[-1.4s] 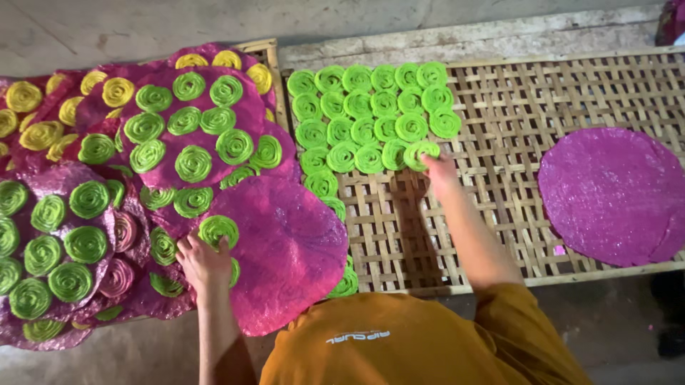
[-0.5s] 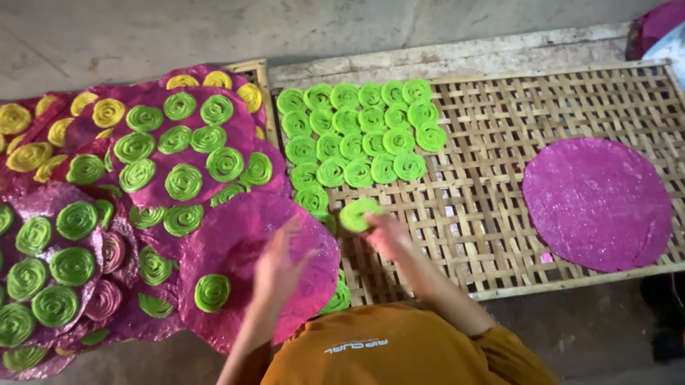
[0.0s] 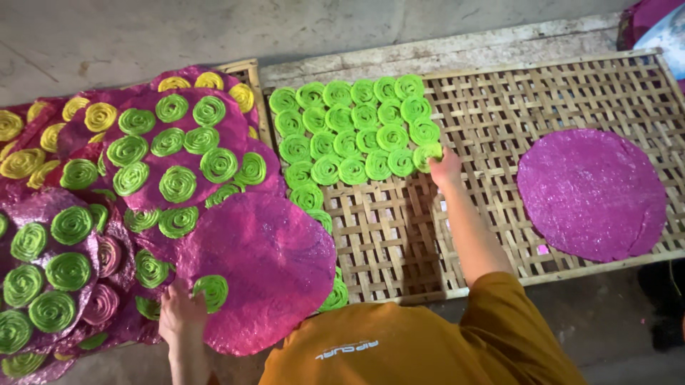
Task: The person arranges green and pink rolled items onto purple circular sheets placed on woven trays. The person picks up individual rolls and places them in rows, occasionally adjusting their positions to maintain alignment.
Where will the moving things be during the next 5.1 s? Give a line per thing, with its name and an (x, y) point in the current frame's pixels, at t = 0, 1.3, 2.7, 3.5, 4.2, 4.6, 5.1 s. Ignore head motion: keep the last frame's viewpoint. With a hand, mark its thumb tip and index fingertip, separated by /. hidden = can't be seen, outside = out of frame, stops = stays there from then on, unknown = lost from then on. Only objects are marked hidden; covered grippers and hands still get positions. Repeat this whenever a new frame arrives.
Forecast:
green spiral roll: (210, 293) (336, 223) (335, 202) stops
green spiral roll: (218, 165) (218, 165) (218, 165) (219, 172) (292, 216) (318, 217) (330, 224)
round purple plastic sheet: (255, 272) (255, 272) (252, 273) (536, 195) (520, 201) stops
left hand: (200, 292)/(178, 289) (335, 243)/(322, 224) (220, 274)/(204, 268) (215, 177)/(202, 170) (295, 222)/(292, 212) (310, 228)/(298, 216) (321, 230)/(315, 220)
right hand: (428, 156)/(435, 148) (347, 210)/(340, 210) (313, 232)/(321, 226) (577, 240)/(589, 234) (311, 191)/(291, 203) (331, 218)/(327, 206) (340, 222)/(341, 214)

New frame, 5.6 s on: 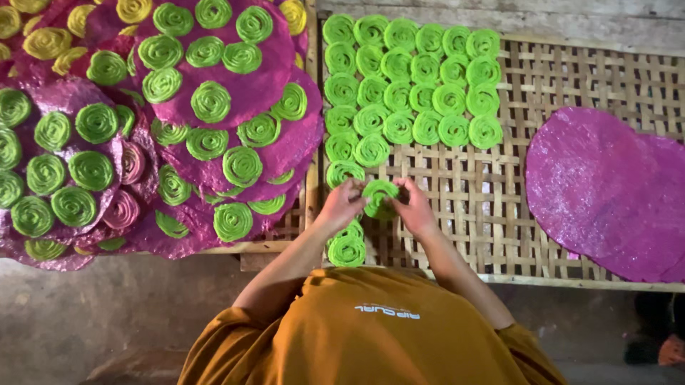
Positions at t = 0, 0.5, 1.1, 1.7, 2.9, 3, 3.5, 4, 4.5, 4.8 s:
green spiral roll: (380, 197) (379, 176) (370, 180) stops
green spiral roll: (254, 25) (254, 25) (254, 25) (254, 25) (399, 204) (407, 205) (378, 225) (371, 212) stops
green spiral roll: (204, 51) (204, 51) (204, 51) (204, 51) (329, 186) (324, 182) (318, 187) (394, 242) (384, 257) (381, 250)
green spiral roll: (242, 57) (242, 57) (242, 57) (242, 57) (242, 57) (242, 57) (242, 57) (242, 57) (242, 57) (296, 162)
round purple plastic sheet: (216, 60) (216, 60) (215, 59) (208, 111) (241, 127) stops
left hand: (369, 197)/(365, 187) (367, 176)/(366, 164) (257, 119)/(248, 94) (240, 154)/(239, 145) (325, 202)/(327, 181) (322, 196)/(327, 182) (309, 183)/(311, 176) (361, 230)/(366, 216) (284, 172)/(274, 151) (283, 161)/(274, 145)
right hand: (385, 197)/(389, 184) (380, 180)/(389, 165) (388, 183)/(402, 159) (387, 187)/(390, 172) (406, 206)/(420, 191) (411, 206)/(426, 191) (382, 229)/(387, 202) (401, 237)/(398, 226) (389, 260)/(395, 234) (393, 250)/(398, 227)

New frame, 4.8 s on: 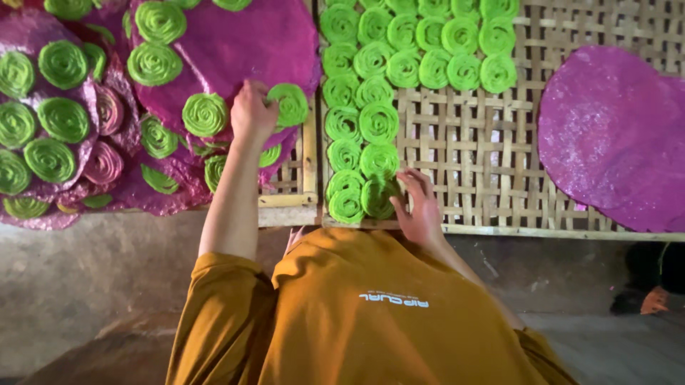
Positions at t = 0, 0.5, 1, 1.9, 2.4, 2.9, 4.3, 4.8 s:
green spiral roll: (287, 105) (390, 107) (397, 100) (386, 106) (404, 99) stops
green spiral roll: outside outside outside outside (299, 3) (440, 99) (434, 100) (434, 100)
green spiral roll: outside outside outside outside outside outside (306, 31) (465, 101)
round purple plastic sheet: (227, 59) (227, 59) (227, 59) (227, 59) (227, 59) (219, 42) (287, 99) (287, 99)
left hand: (273, 106)/(262, 89) (324, 115)/(316, 98) (326, 117)/(323, 105) (219, 26)/(204, 20) (301, 34)/(299, 24) (277, 78)/(261, 47) (308, 45)/(303, 38) (310, 99)/(306, 89)
right hand: (393, 199)/(399, 175) (404, 112)/(403, 98) (401, 105)/(411, 86) (391, 119)/(393, 105) (367, 106)/(365, 97) (442, 106)/(445, 96) (369, 116)/(365, 105) (463, 102)/(471, 87)

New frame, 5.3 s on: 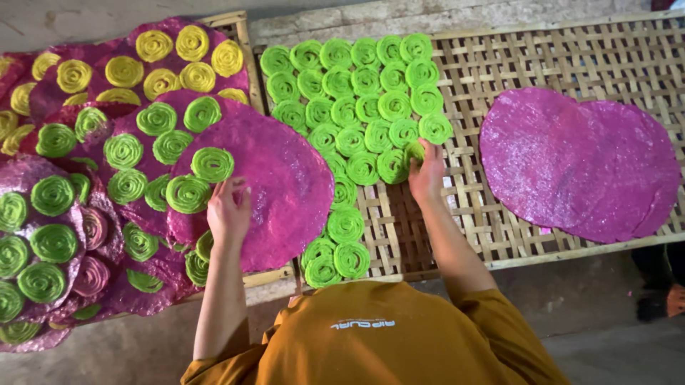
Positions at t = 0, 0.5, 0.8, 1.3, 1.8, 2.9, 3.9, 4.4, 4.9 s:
green spiral roll: (212, 165) (212, 161) (261, 167) (434, 166) (434, 163) (435, 156) stops
green spiral roll: (188, 194) (188, 194) (188, 194) (188, 194) (188, 194) (189, 186) (367, 189) (347, 208) (347, 208)
green spiral roll: (207, 245) (207, 245) (207, 245) (207, 245) (207, 245) (207, 245) (216, 245) (287, 246) (369, 231)
left hand: (247, 191)/(242, 183) (208, 160)/(182, 147) (266, 170)/(258, 165) (422, 172)/(416, 161) (416, 155)/(416, 145) (191, 192)/(177, 190) (209, 253)/(196, 243) (285, 259)/(279, 243) (302, 253)/(300, 239)
right hand: (414, 160)/(422, 139) (383, 172)/(392, 152) (322, 197)/(315, 189) (440, 172)/(436, 162) (438, 165)/(445, 151) (319, 213)/(314, 198) (370, 193)/(379, 179) (336, 232)/(321, 236) (372, 231)/(376, 215)

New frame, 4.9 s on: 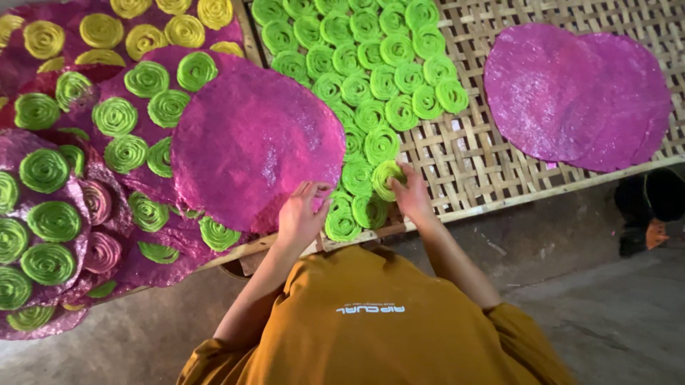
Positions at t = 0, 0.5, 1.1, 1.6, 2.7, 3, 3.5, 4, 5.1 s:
green spiral roll: (389, 180) (392, 179) (377, 191) (363, 202) stops
green spiral roll: hidden hidden (203, 172) (198, 164) (377, 200) (379, 234) (367, 235) (362, 229) (362, 229)
green spiral roll: (197, 71) (197, 71) (197, 71) (197, 71) (197, 71) (197, 71) (197, 71) (197, 71) (280, 144)
round purple plastic sheet: (258, 148) (263, 147) (392, 137) (574, 154) stops
round purple plastic sheet: (158, 122) (158, 122) (158, 122) (158, 122) (158, 122) (158, 122) (158, 122) (162, 125) (218, 184)
left hand: (329, 201)/(326, 188) (324, 201)/(315, 183) (334, 190)/(328, 174) (191, 164)/(169, 158) (335, 222)/(330, 209) (340, 224)/(337, 212) (266, 186)/(251, 169) (207, 150)/(209, 144) (287, 155)/(277, 142)
right hand: (390, 181)/(391, 166) (404, 179)/(414, 153) (445, 139)/(452, 112) (606, 169)/(635, 171) (393, 203)/(388, 191) (387, 232)/(384, 215) (380, 225)/(377, 208) (385, 218)/(382, 205) (324, 169)/(313, 166)

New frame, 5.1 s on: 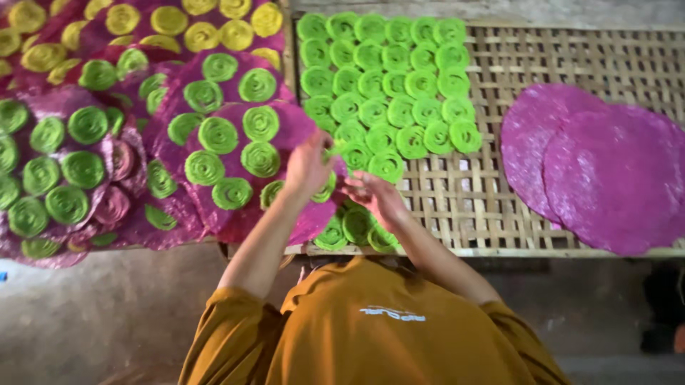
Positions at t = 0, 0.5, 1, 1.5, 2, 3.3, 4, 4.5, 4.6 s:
green spiral roll: (335, 148) (423, 176) (425, 176) (437, 181) stops
green spiral roll: (323, 185) (323, 185) (327, 186) (401, 191) (460, 176) (463, 171) (468, 178) stops
green spiral roll: (274, 196) (274, 196) (274, 196) (376, 199) (364, 195) (380, 195) (377, 217) (373, 216) (369, 205)
left hand: (339, 159)/(332, 146) (328, 184)/(322, 162) (321, 183)/(314, 178) (377, 208)/(375, 186) (362, 211)/(367, 199) (377, 202)/(381, 176) (369, 229)/(362, 195) (356, 230)/(351, 206) (348, 229)/(346, 209)
right hand: (370, 178)/(359, 175) (423, 176)/(427, 167) (422, 178)/(438, 156) (407, 192)/(405, 190) (461, 180)/(461, 173) (466, 173)/(479, 158) (385, 222)/(389, 211) (376, 206)/(377, 204) (372, 199)/(373, 197)

